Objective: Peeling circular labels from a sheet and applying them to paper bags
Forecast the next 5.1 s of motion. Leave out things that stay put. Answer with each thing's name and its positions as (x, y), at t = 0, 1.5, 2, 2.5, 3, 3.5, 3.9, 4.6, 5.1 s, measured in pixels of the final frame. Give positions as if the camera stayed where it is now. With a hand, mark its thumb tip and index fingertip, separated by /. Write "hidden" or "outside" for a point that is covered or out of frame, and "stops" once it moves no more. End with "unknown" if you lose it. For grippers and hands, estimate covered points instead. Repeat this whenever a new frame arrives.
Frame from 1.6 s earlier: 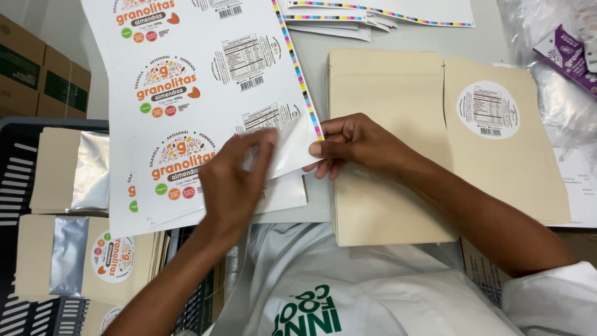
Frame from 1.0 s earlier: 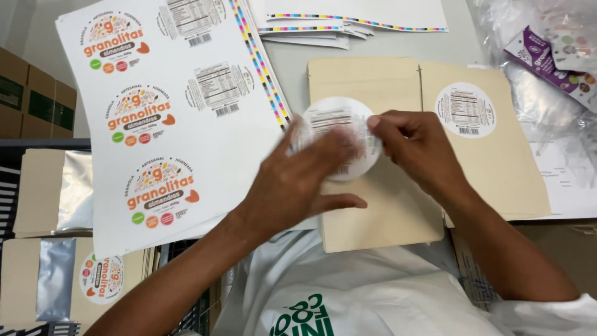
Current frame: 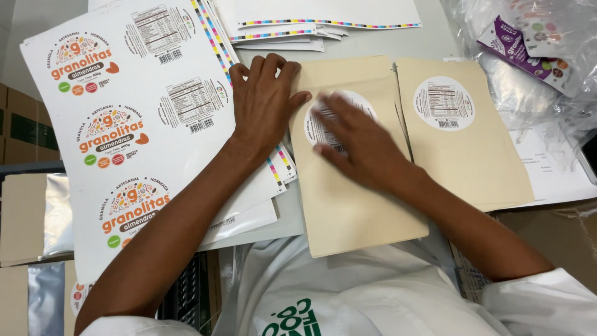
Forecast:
white granolitas label sheet: (147, 131) (192, 160) (197, 158) (176, 156) (176, 156) (176, 156) (176, 156) (176, 156) (178, 151)
round nutrition label: (340, 121) (438, 98) (438, 98) (438, 98) (438, 98) (438, 98) (438, 98) hidden hidden
round nutrition label: (193, 104) (202, 130) (166, 105) (284, 136) (339, 120) (335, 117) (430, 103) stops
tan paper bag: hidden (352, 155) (352, 155) (352, 155) (352, 155) (352, 155) (355, 158) (445, 136) (448, 137)
left hand: (307, 94)/(294, 71) (254, 149)/(241, 131) (133, 103)/(135, 114) (317, 189)/(308, 142) (308, 95)/(298, 110) (304, 94)/(290, 64) (303, 92)/(295, 77) (290, 132)/(276, 137) (283, 126)/(275, 129)
right hand: (322, 148)/(317, 112) (264, 146)/(257, 137) (266, 149)/(256, 138) (326, 111)/(339, 144) (370, 93)/(374, 113) (338, 123)/(344, 95) (374, 155)/(386, 116) (403, 60)/(402, 49) (229, 64)/(239, 58)

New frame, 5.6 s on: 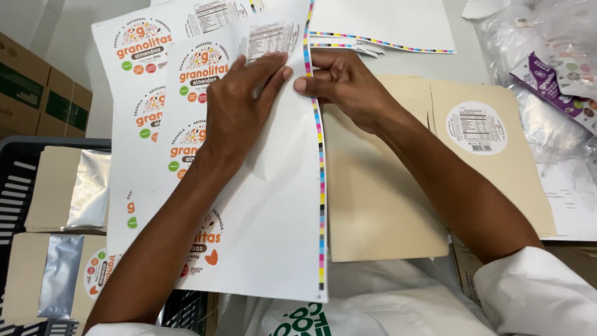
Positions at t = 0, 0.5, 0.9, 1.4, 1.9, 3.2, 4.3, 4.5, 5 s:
white granolitas label sheet: (247, 163) (302, 102) (361, 1) (365, 31) stops
white granolitas label sheet: (149, 103) (149, 103) (149, 103) (149, 103) (149, 103) (149, 103) (205, 112) (216, 110) (203, 120)
round nutrition label: (271, 45) outside (209, 11) (379, 141) (371, 139) (476, 126) stops
round nutrition label: hidden hidden (265, 155) (265, 155) (265, 155) (265, 155) (258, 156) (191, 130) (368, 162)
tan paper bag: (384, 170) (384, 170) (384, 170) (384, 170) (384, 170) (488, 159) stops
left hand: (285, 73)/(284, 59) outside/(111, 15) (186, 16)/(191, 20) (355, 123)/(338, 118) (345, 121)/(330, 128) (303, 179)/(298, 171) (236, 147)/(235, 149) (149, 114)/(151, 116) (359, 168)/(333, 119)
right hand: (293, 85)/(280, 74) (395, 61)/(399, 64) (434, 12)/(436, 28) (413, 123)/(403, 140) (397, 122)/(409, 140) (452, 123)/(450, 119) (302, 180)/(293, 171) (303, 190)/(298, 163) (391, 140)/(385, 165)

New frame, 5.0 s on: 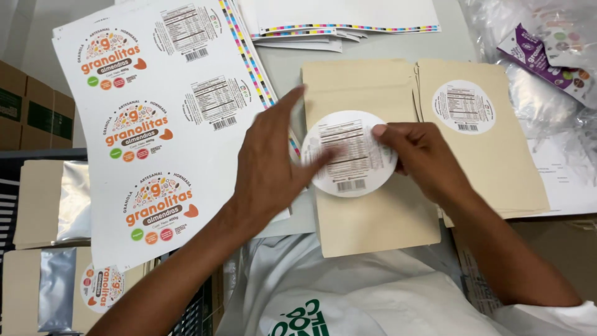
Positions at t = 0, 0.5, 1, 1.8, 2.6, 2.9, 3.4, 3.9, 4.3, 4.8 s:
white granolitas label sheet: (173, 121) (173, 121) (173, 121) (173, 121) (177, 131) (193, 141) (204, 158) (199, 150) stops
round nutrition label: (350, 153) (357, 126) (357, 125) (464, 113) stops
round nutrition label: (216, 102) (216, 102) (216, 102) (216, 102) (216, 102) (216, 102) (231, 130) (95, 62) (349, 144) (358, 122)
tan paper bag: (369, 159) (369, 159) (369, 159) (478, 146) stops
left hand: (341, 160)/(312, 110) (336, 102)/(326, 109) (322, 92)/(317, 74) (294, 201)/(283, 176) (298, 213)/(289, 182) (298, 216)/(293, 209) (256, 146)/(256, 137) (73, 71)/(85, 82) (339, 147)/(312, 112) (332, 99)/(323, 107)
right hand: (374, 128)/(370, 154) (386, 105)/(390, 127) (329, 177)/(322, 133) (475, 101)/(484, 87) (293, 124)/(293, 133) (288, 117)/(291, 143) (271, 141)/(261, 136) (279, 138)/(287, 142) (377, 120)/(380, 150) (381, 101)/(392, 125)

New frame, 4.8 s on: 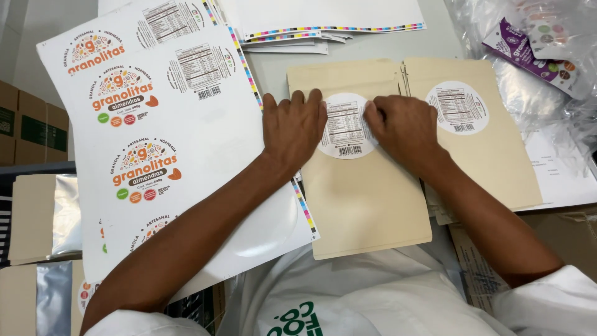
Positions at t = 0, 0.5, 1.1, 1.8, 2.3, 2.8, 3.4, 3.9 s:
white granolitas label sheet: (188, 159) (188, 159) (188, 159) (200, 161) (216, 177) (232, 151) outside (317, 28)
round nutrition label: (346, 125) (347, 127) (432, 100) (430, 109) stops
round nutrition label: (201, 70) (201, 70) (201, 70) (201, 70) (242, 70) (211, 36) (206, 35) (352, 142)
tan paper bag: (359, 161) (359, 161) (448, 130) (451, 146) stops
left hand: (321, 103)/(313, 111) (309, 97)/(301, 74) (304, 109)/(283, 80) (236, 2)/(230, 15) (275, 108)/(265, 81) (167, 54)/(178, 53) (184, 53)/(174, 36) (323, 125)/(307, 131)
right hand: (370, 103)/(383, 126) (327, 179)/(316, 144) (485, 106)/(500, 100) (298, 72)/(298, 61) (273, 90)/(265, 90) (299, 93)/(311, 103) outside (377, 110)/(368, 132)

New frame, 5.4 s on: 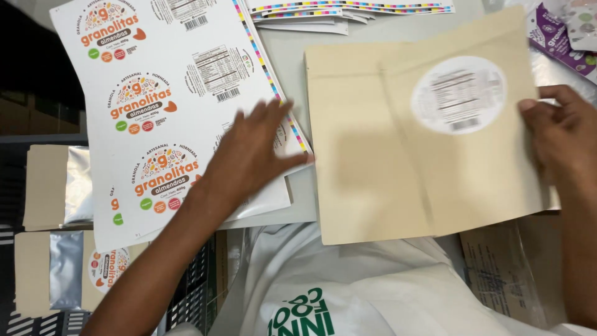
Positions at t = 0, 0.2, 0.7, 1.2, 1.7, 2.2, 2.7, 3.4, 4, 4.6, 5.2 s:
white granolitas label sheet: (182, 91) (182, 91) (193, 101) (192, 83) (206, 89) (194, 102) (194, 102) (194, 102) (194, 102) (218, 138) (223, 136)
round nutrition label: (458, 94) (482, 107) (485, 107) (485, 107) (485, 107) (485, 107) (485, 107) (485, 107) hidden hidden hidden
round nutrition label: (266, 138) (266, 138) (245, 149) (244, 143) (195, 121) (360, 132) (368, 114) (365, 116) (480, 103) (486, 104) (486, 104)
round nutrition label: (219, 73) (219, 73) (219, 73) (219, 73) (219, 73) (219, 73) (219, 73) (219, 73) (219, 73) (241, 113) (207, 89)
tan paper bag: (464, 126) (491, 140) (500, 137) (500, 137) (500, 137) (500, 137) (500, 137) (500, 137) hidden hidden hidden
tan paper bag: (359, 147) (359, 147) (359, 147) (359, 147) (359, 147) (359, 147) (359, 147) (382, 153) (492, 136) (505, 135) (505, 135)
left hand: (310, 156)/(291, 104) (293, 174)/(288, 145) (292, 174)/(279, 154) (279, 168)/(277, 162) (151, 111)/(158, 117) (361, 168)/(330, 111) (335, 98)/(327, 102) (326, 84)/(325, 69) (311, 190)/(303, 138) (285, 149)/(271, 118) (174, 86)/(179, 101)
right hand: (520, 103)/(528, 99) (509, 97)/(522, 83) (293, 156)/(281, 154) (289, 171)/(278, 166) (307, 180)/(295, 166) (394, 114)/(404, 147) (395, 93)/(402, 114) (377, 176)/(374, 130) (513, 98)/(532, 81) (292, 134)/(278, 123) (287, 134)/(283, 136)

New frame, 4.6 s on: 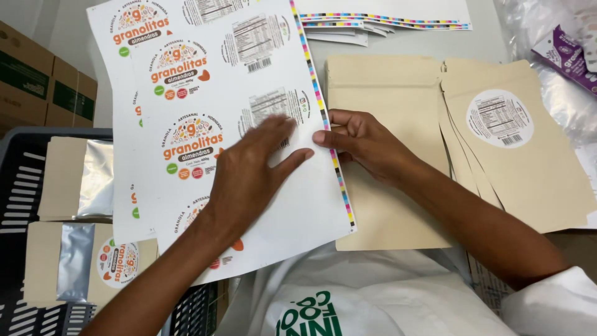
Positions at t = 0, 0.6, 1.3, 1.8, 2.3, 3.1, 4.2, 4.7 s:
white granolitas label sheet: (238, 138) (244, 136) (225, 132) (225, 132) (225, 132) (225, 132) (230, 142) (257, 154)
round nutrition label: (273, 114) (236, 90) (385, 143) (402, 149) (394, 129) (391, 125) (503, 115) (503, 115)
tan paper bag: (388, 153) (388, 153) (388, 153) (388, 153) (388, 153) (397, 159) (523, 149) (523, 149)
left hand: (303, 153)/(292, 121) (200, 86)/(204, 101) (380, 169)/(378, 167) (369, 120)/(356, 132) (354, 98)/(344, 110) (344, 91)/(348, 70) (374, 210)/(338, 190) (313, 81)/(311, 60)
right hand: (313, 138)/(297, 127) (306, 138)/(301, 140) (429, 121)/(398, 136) (419, 119)/(410, 122) (407, 101)/(413, 82) (388, 183)/(379, 146) (298, 59)/(305, 73) (320, 74)/(308, 68)

